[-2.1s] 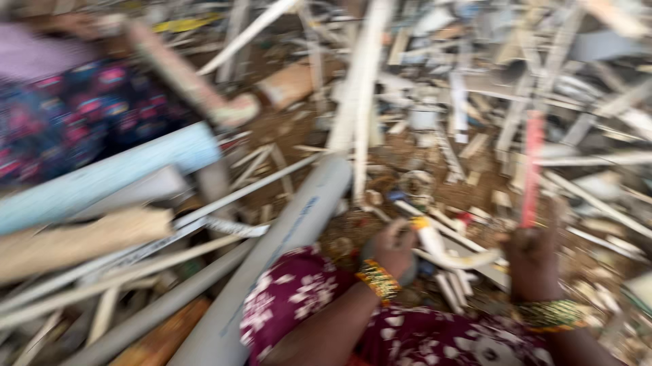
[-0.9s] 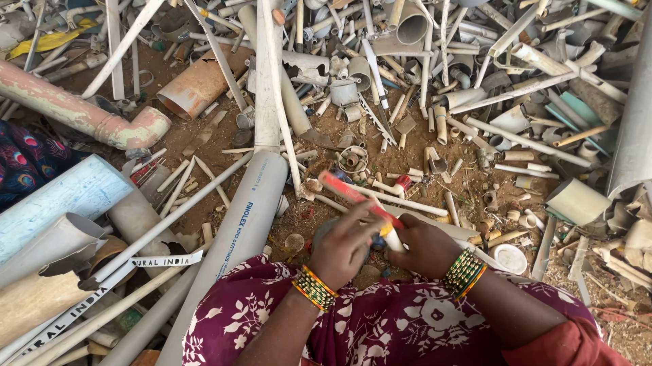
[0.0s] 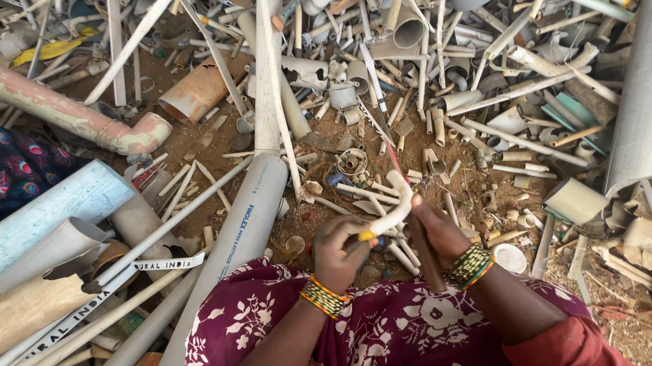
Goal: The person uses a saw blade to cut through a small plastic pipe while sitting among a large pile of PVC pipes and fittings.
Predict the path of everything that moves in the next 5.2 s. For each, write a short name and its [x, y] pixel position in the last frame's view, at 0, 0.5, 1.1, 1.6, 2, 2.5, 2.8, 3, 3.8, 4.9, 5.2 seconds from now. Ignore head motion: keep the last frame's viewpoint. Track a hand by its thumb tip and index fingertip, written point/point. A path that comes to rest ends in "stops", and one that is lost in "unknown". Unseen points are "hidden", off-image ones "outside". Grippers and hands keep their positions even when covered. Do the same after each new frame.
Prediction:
red saw blade with brown handle: [410, 203] [415, 201] [390, 197] [414, 193] [409, 189] [421, 181] [418, 175] [417, 169] [418, 173] [396, 186] [385, 192]
small curved white plastic pipe: [401, 211] [419, 222] [407, 235] [424, 220] [420, 221] [423, 219] [415, 222] [409, 224] [390, 214] [412, 229] [407, 236]
yellow tape strip: [366, 235] [380, 238] [349, 238] [374, 226] [363, 221] [369, 226] [364, 223] [361, 222] [350, 214] [365, 210] [369, 222]
left hand: [371, 239]/[368, 228] [381, 248]/[377, 243] [335, 219]/[334, 218] [374, 239]/[369, 207] [368, 232]/[363, 214] [371, 236]/[372, 234] [368, 231]/[364, 244] [367, 230]/[356, 249] [348, 224]/[347, 213] [363, 233]/[366, 204] [369, 236]/[365, 216]
right hand: [417, 203]/[405, 214] [410, 211]/[402, 217] [390, 242]/[387, 238] [414, 208]/[408, 213] [404, 220]/[398, 218] [406, 216]/[402, 216] [402, 221]/[402, 215] [398, 224]/[400, 217] [405, 226]/[397, 199] [391, 238]/[396, 213] [386, 244]/[390, 220]

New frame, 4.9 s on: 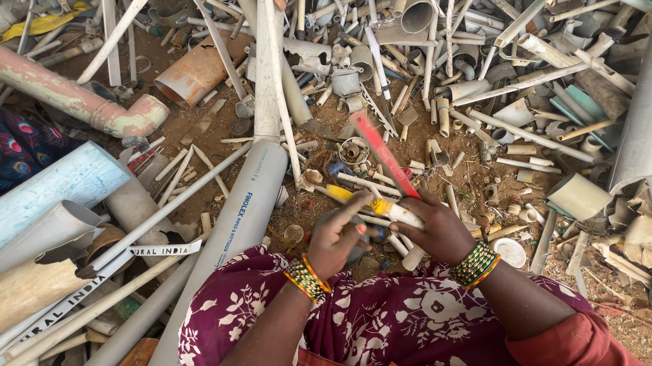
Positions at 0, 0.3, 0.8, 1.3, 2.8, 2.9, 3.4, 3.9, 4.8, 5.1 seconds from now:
red saw blade with brown handle: [399, 177] [387, 183] [383, 182] [349, 200] [405, 180] [401, 181] [374, 238] [463, 156] [408, 187] [413, 174]
small curved white plastic pipe: [415, 222] [410, 229] [402, 230] [385, 246] [410, 216] [407, 218] [391, 252] [439, 187] [406, 218] [408, 211]
yellow tape strip: [367, 201] [371, 213] [363, 213] [364, 216] [367, 228] [365, 225] [344, 250] [388, 176] [359, 210] [355, 214]
left hand: [364, 225]/[369, 195] [371, 227]/[367, 208] [360, 220]/[352, 220] [359, 220]/[356, 212] [358, 231]/[360, 223] [360, 227]/[360, 225] [346, 225]/[351, 224] [346, 216]/[351, 206] [358, 219]/[359, 225] [360, 225]/[348, 203]
right hand: [393, 230]/[398, 205] [388, 237]/[392, 212] [380, 238]/[388, 210] [370, 257]/[371, 243] [405, 227]/[409, 209] [405, 228]/[407, 209] [383, 252]/[387, 238] [422, 196]/[425, 188] [394, 230]/[409, 209] [394, 227]/[412, 208]

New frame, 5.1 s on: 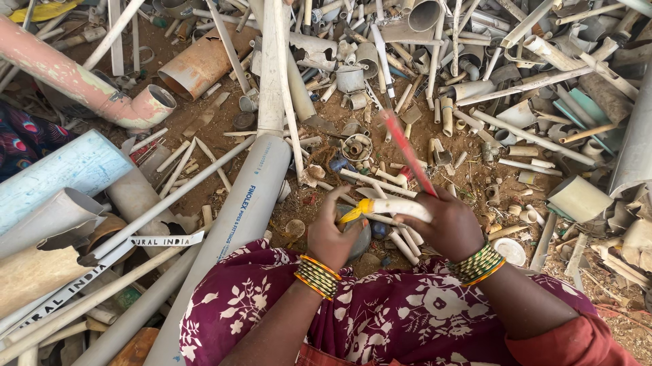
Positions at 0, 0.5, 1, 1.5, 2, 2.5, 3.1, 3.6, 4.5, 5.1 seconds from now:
red saw blade with brown handle: [417, 171] [415, 172] [395, 252] [478, 154] [421, 175] [417, 183] [413, 168] [401, 221] [499, 143] [399, 201]
small curved white plastic pipe: [411, 208] [411, 208] [393, 248] [450, 180] [408, 211] [403, 213] [406, 206] [396, 233] [470, 171] [408, 221]
yellow tape strip: [358, 210] [367, 213] [351, 234] [385, 165] [360, 208] [356, 206] [349, 206] [348, 216] [405, 164] [364, 213]
left hand: [362, 221]/[351, 199] [358, 214]/[362, 205] [348, 213]/[354, 215] [350, 206]/[343, 179] [364, 215]/[363, 196] [362, 214]/[355, 216] [355, 207]/[357, 206] [341, 201]/[348, 203] [337, 208]/[335, 178] [372, 218]/[362, 199]
right hand: [396, 224]/[414, 205] [400, 222]/[412, 204] [392, 263]/[400, 236] [434, 188]/[432, 183] [397, 221]/[411, 202] [396, 221]/[409, 202] [396, 220]/[405, 204] [389, 247]/[399, 223] [455, 178]/[455, 171] [400, 226]/[409, 208]

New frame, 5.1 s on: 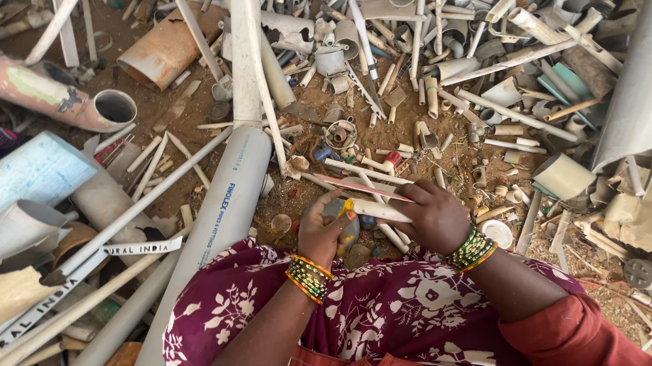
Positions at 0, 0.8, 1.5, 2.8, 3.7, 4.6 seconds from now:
red saw blade with brown handle: [382, 192] [418, 197] [434, 151] [404, 181] [387, 175] [352, 172]
small curved white plastic pipe: [392, 212] [395, 228] [411, 179] [391, 192] [388, 205] [365, 226]
yellow tape strip: [346, 207] [347, 220] [348, 182] [322, 192] [346, 205] [160, 203]
left hand: [355, 212]/[344, 192] [343, 210]/[349, 213] [313, 189]/[307, 163] [345, 215]/[355, 190] [334, 199]/[334, 195] [135, 190]/[125, 186]
right hand: [384, 218]/[392, 199] [387, 242]/[396, 223] [400, 190]/[410, 183] [389, 205]/[395, 206] [388, 220]/[388, 204] [365, 253]/[354, 235]

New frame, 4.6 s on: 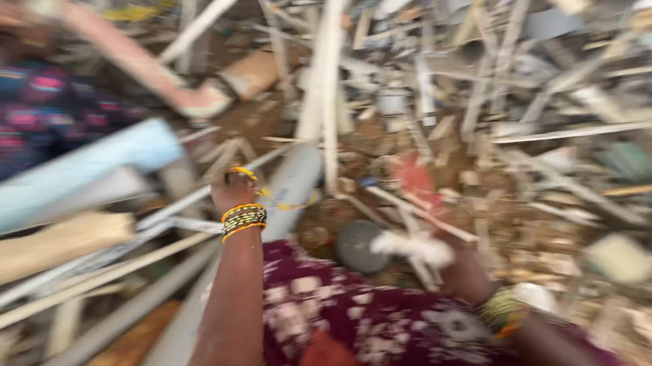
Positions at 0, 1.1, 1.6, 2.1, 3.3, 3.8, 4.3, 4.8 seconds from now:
red saw blade with brown handle: [423, 198] [532, 206] [436, 220] [456, 203] [471, 194] [471, 202] [456, 207] [476, 193]
small curved white plastic pipe: [423, 248] [507, 235] [429, 245] [424, 216] [446, 213] [443, 221] stops
yellow tape strip: [255, 186] [291, 194] [291, 194] hidden hidden hidden hidden hidden
left hand: [243, 170]/[237, 165] [261, 139]/[251, 107] [430, 236]/[430, 226] [422, 232]/[419, 213] [430, 227]/[438, 208] [433, 235]/[431, 218] stops
right hand: [416, 272]/[411, 253] [507, 254]/[517, 235] [426, 260]/[440, 217] [469, 230]/[469, 201] [493, 219]/[478, 196] [482, 229]/[474, 198] [473, 232]/[459, 208] [483, 226]/[488, 190]

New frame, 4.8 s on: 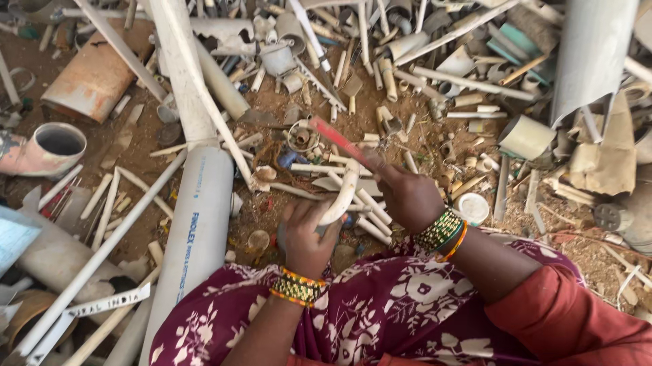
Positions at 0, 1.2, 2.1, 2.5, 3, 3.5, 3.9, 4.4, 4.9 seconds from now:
red saw blade with brown handle: [360, 156] [349, 167] [329, 206] [334, 184] [320, 216] [355, 165] [351, 164] [372, 146] [345, 183]
small curved white plastic pipe: [344, 198] [323, 187] [332, 186] [329, 193] [338, 193] [343, 200] [343, 194] [359, 200] [349, 217]
left hand: [339, 219]/[331, 202] [339, 217]/[325, 191] [332, 231]/[332, 188] [323, 234]/[339, 186] [329, 237]/[343, 197] [338, 238]/[334, 191] [337, 232]/[338, 197] [339, 226]/[349, 205] [356, 239]/[351, 222]
right hand: [380, 185]/[367, 149] [372, 193]/[353, 162] [368, 221]/[333, 203] [369, 215]/[347, 176] [365, 237]/[334, 207] [381, 192]/[364, 163] [384, 197]/[367, 164] [386, 174]/[382, 142] [373, 199]/[349, 178]

